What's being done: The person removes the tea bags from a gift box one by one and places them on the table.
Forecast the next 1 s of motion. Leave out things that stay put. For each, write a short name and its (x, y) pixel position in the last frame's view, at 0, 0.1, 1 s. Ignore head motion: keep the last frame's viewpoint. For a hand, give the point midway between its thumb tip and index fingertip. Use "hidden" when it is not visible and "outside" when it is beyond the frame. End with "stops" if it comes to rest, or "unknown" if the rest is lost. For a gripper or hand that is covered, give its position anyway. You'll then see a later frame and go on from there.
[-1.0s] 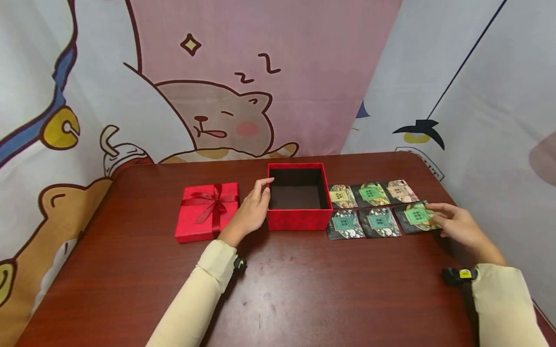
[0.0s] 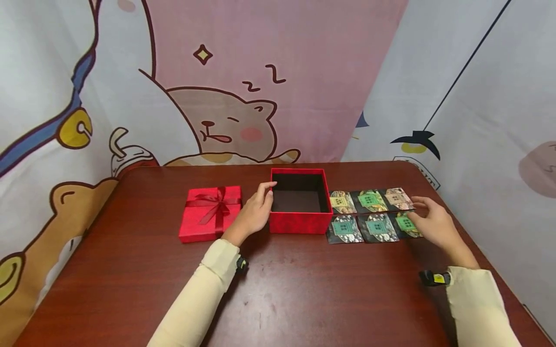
right hand: (417, 205) (410, 202) (354, 186)

